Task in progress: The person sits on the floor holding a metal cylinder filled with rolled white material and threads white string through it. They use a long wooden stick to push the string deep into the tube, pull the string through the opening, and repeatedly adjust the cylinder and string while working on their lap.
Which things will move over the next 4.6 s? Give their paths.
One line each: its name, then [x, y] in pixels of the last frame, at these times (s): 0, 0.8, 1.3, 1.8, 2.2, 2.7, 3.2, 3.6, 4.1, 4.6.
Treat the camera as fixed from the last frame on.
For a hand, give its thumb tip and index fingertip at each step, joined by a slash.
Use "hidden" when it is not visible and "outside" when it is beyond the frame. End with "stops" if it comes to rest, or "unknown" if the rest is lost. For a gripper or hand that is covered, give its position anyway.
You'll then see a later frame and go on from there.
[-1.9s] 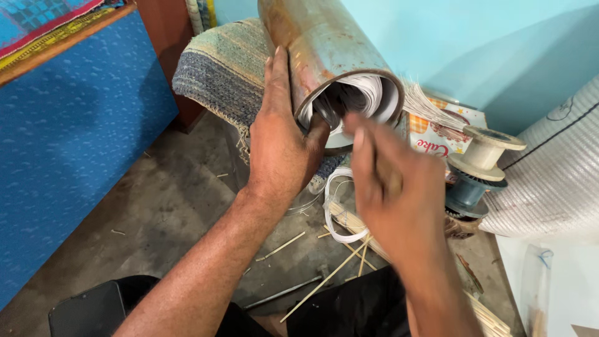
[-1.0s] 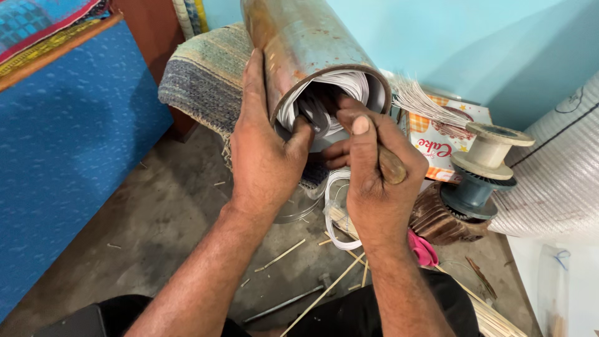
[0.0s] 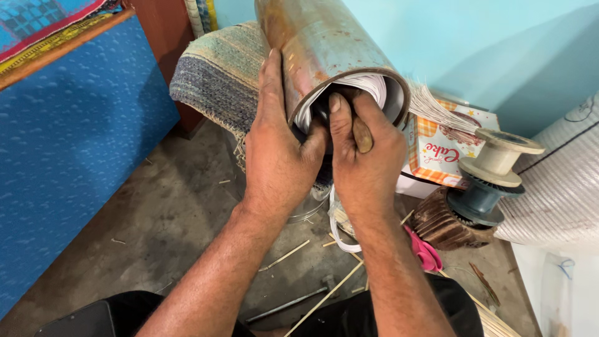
rusty metal cylinder with white wire coils: [328, 56] [326, 56] [329, 55] [328, 56] [329, 53] [321, 59] [275, 61] [313, 64] [307, 68] [301, 67]
short brown wooden tool: [356, 124] [384, 163] [369, 149] [355, 125] [377, 155] [374, 145] [406, 104] [436, 202] [342, 156] [346, 130]
left hand: [318, 121]/[266, 52] [324, 124]/[267, 50] [322, 124]/[266, 56] [319, 123]/[266, 52] [325, 121]/[267, 51] [298, 2]/outside [225, 54]/[236, 55] outside/[324, 41] outside/[325, 37] outside/[333, 40]
right hand: [335, 100]/[340, 107] [370, 145]/[363, 124] [362, 121]/[349, 117] [338, 107]/[344, 106] [373, 153]/[365, 131] [350, 133]/[381, 95] [339, 99]/[332, 41] [498, 178]/[446, 177] [325, 122]/[320, 114] [318, 109]/[310, 118]

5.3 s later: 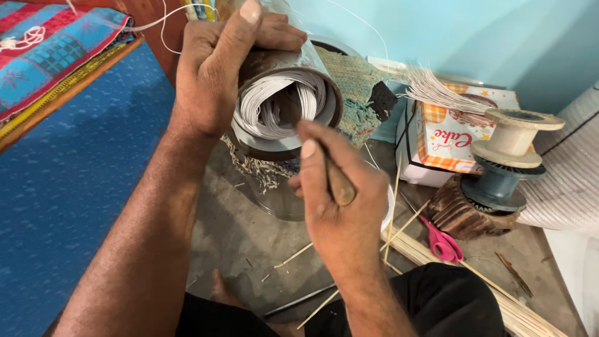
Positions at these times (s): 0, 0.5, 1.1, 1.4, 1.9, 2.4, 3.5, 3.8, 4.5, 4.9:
rusty metal cylinder with white wire coils: [279, 70] [276, 71] [275, 69] [270, 70] [271, 67] [272, 64] [278, 54] [294, 45] [296, 42] [289, 38]
short brown wooden tool: [329, 168] [311, 152] [291, 127] [288, 163] [297, 148] [295, 173] [309, 265] [294, 276] stops
left hand: [246, 10]/[291, 44] [250, 9]/[295, 39] [256, 7]/[300, 38] [256, 7]/[299, 38] [256, 7]/[300, 35] [262, 11]/[300, 36] [275, 104]/[225, 75] [275, 99]/[245, 49] [284, 93]/[251, 37] [287, 97]/[246, 43]
right hand: [305, 148]/[300, 130] [297, 130]/[291, 113] [278, 101]/[275, 97] [289, 162]/[283, 142] [288, 131]/[287, 116] [290, 166]/[284, 144] [326, 239]/[323, 244] [331, 152]/[328, 131] [341, 126]/[344, 127] [327, 124]/[321, 117]

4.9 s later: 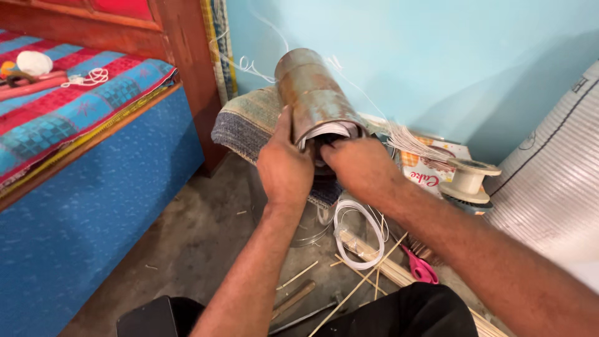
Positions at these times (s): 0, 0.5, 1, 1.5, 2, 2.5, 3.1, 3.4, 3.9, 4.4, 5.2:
rusty metal cylinder with white wire coils: [316, 103] [292, 108] [298, 108] [314, 117] [320, 125] [302, 129] [308, 124] [313, 126] [317, 127] [316, 126] [312, 123]
left hand: [311, 142]/[285, 103] [260, 136]/[262, 119] [250, 115]/[255, 99] [242, 63]/[244, 68] [288, 70]/[273, 68] [299, 68]/[290, 64] [302, 68]/[291, 63] [304, 67]/[292, 63] stops
right hand: [337, 163]/[332, 158] [371, 60]/[382, 66] [360, 68]/[362, 83] [400, 106]/[386, 111] [397, 142]/[400, 138] [350, 182]/[356, 174] [347, 162]/[347, 137] [353, 170]/[352, 142] [349, 167]/[353, 152] [348, 158]/[355, 146] [340, 159]/[342, 155]

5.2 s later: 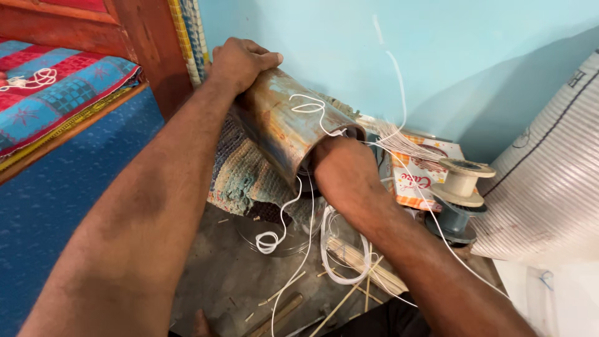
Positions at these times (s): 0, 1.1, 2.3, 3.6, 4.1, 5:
rusty metal cylinder with white wire coils: [292, 124] [280, 111] [295, 121] [292, 119] [297, 119] [288, 122]
white insulation strip: hidden hidden [344, 229] [325, 314] stops
left hand: [281, 60]/[268, 58] [299, 167]/[330, 119] [301, 165]/[265, 107] [292, 170]/[266, 110] [294, 171]/[267, 111] [285, 167]/[239, 141]
right hand: [321, 165]/[323, 159] [321, 173]/[333, 174] [392, 263]/[395, 264] [308, 203]/[305, 182] [308, 203]/[309, 197] [300, 183]/[303, 176]

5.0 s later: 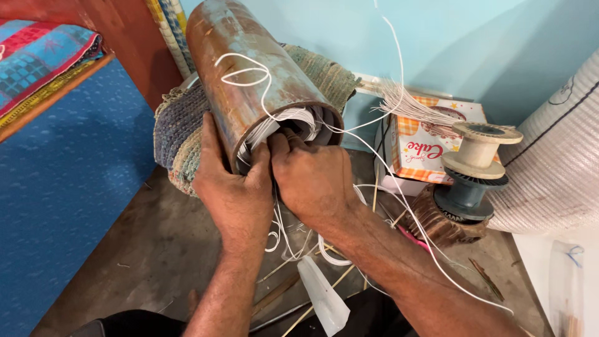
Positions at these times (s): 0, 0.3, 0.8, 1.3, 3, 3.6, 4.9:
rusty metal cylinder with white wire coils: [260, 86] [258, 82] [262, 83] [271, 106] [262, 87] [263, 85] [268, 102]
white insulation strip: [323, 296] [323, 296] [323, 296] [311, 274] [318, 261] stops
long thin bamboo stick: hidden hidden hidden hidden hidden [377, 259] [394, 208]
left hand: [260, 143]/[203, 113] [271, 134]/[220, 116] [259, 149]/[208, 112] [269, 141]/[209, 113] [281, 147]/[215, 114] [279, 140]/[216, 109] [263, 141]/[204, 106]
right hand: [282, 160]/[284, 151] [304, 175]/[301, 163] [282, 152]/[285, 147] [300, 314]/[294, 310] unknown

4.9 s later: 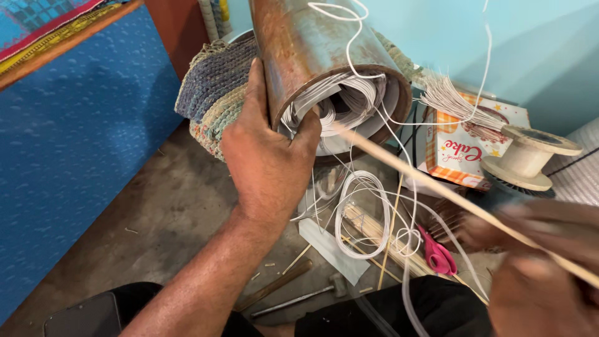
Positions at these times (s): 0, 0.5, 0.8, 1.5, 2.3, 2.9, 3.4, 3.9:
rusty metal cylinder with white wire coils: [326, 64] [325, 62] [327, 62] [331, 61] [329, 64] [327, 52] [331, 60] [328, 57]
long thin bamboo stick: [468, 206] [416, 218] [405, 228] [401, 231] [409, 241] [393, 241] [434, 232] [403, 243]
left hand: [311, 111]/[250, 59] [313, 113]/[253, 57] [316, 114]/[253, 60] [316, 113]/[252, 58] [313, 114]/[254, 58] [319, 107]/[257, 52] [315, 112]/[257, 51] [312, 106]/[255, 46]
right hand: [524, 248]/[527, 220] [395, 192]/[392, 175] [358, 153]/[347, 132] [354, 151]/[344, 127] [348, 156]/[350, 122] [346, 150]/[346, 128] [365, 138]/[356, 134] [348, 149]/[345, 126]

